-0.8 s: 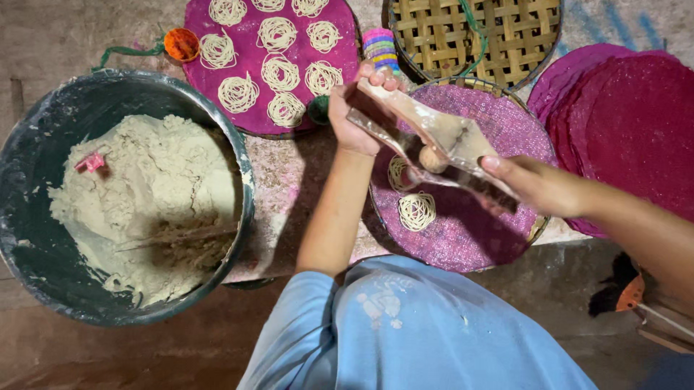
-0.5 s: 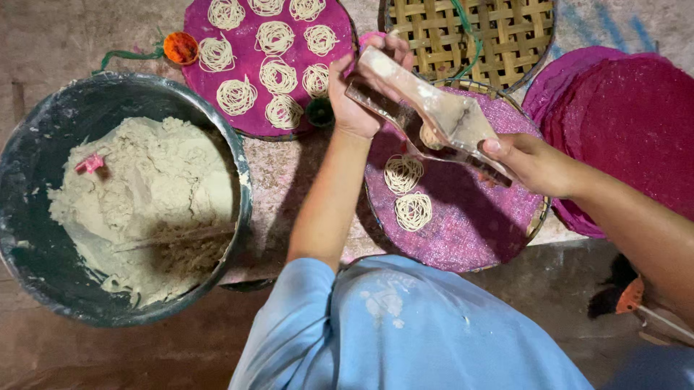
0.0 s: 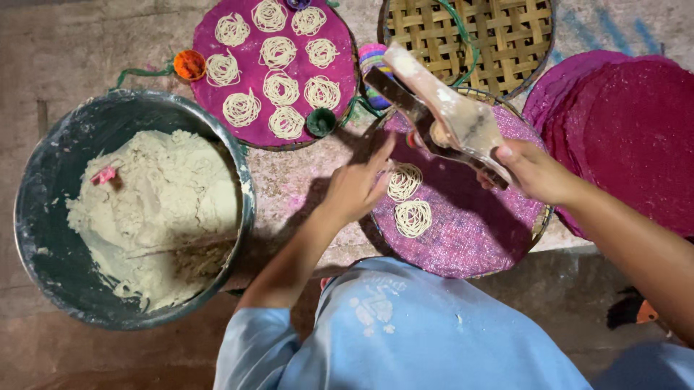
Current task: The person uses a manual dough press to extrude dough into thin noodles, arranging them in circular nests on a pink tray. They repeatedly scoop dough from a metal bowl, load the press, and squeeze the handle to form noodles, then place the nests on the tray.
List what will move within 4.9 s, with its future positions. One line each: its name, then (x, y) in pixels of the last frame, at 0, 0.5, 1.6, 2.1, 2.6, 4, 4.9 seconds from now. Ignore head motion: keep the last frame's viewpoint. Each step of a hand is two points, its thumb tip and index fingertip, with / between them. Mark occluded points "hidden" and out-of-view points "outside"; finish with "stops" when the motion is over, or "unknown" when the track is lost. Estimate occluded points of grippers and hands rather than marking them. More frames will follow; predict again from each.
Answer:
wooden dough press: (447, 119) (457, 109) (445, 84) (481, 71) (546, 161) (453, 133) (455, 114)
bamboo tray with light pink mesh liner: (460, 186) (460, 186) (460, 186) (458, 184) (469, 173) (469, 156) (469, 156)
left hand: (382, 161)/(384, 136) (367, 47)/(395, 36) (372, 26)/(400, 27) (385, 108)/(391, 91) (382, 182)/(369, 160) (364, 82)/(383, 93) (401, 100)/(426, 119)
right hand: (501, 148)/(480, 167) (509, 122)/(492, 161) (493, 103)/(493, 136) (526, 101)/(492, 133) (544, 191)/(510, 221) (496, 143)/(500, 163) (499, 126)/(497, 150)

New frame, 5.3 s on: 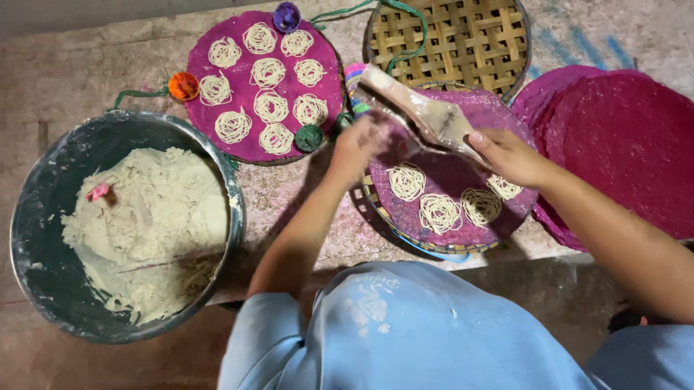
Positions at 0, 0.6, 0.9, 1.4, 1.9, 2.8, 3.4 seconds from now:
wooden dough press: (427, 119) (406, 113) (396, 101) (412, 91) (464, 75) (598, 255) (640, 287)
bamboo tray with light pink mesh liner: (449, 171) (449, 171) (449, 171) (449, 171) (449, 171) (446, 188) (469, 178)
left hand: (372, 122)/(386, 126) (327, 70)/(352, 84) (321, 59)/(344, 74) (346, 65)/(384, 68) (372, 119)/(366, 99) (375, 231)/(370, 208) (405, 235)/(403, 210)
right hand: (469, 137)/(464, 162) (446, 113)/(453, 129) (438, 109)/(442, 119) (453, 101)/(459, 109) (494, 116)/(492, 108) (530, 267)/(536, 261) (579, 285)/(600, 274)

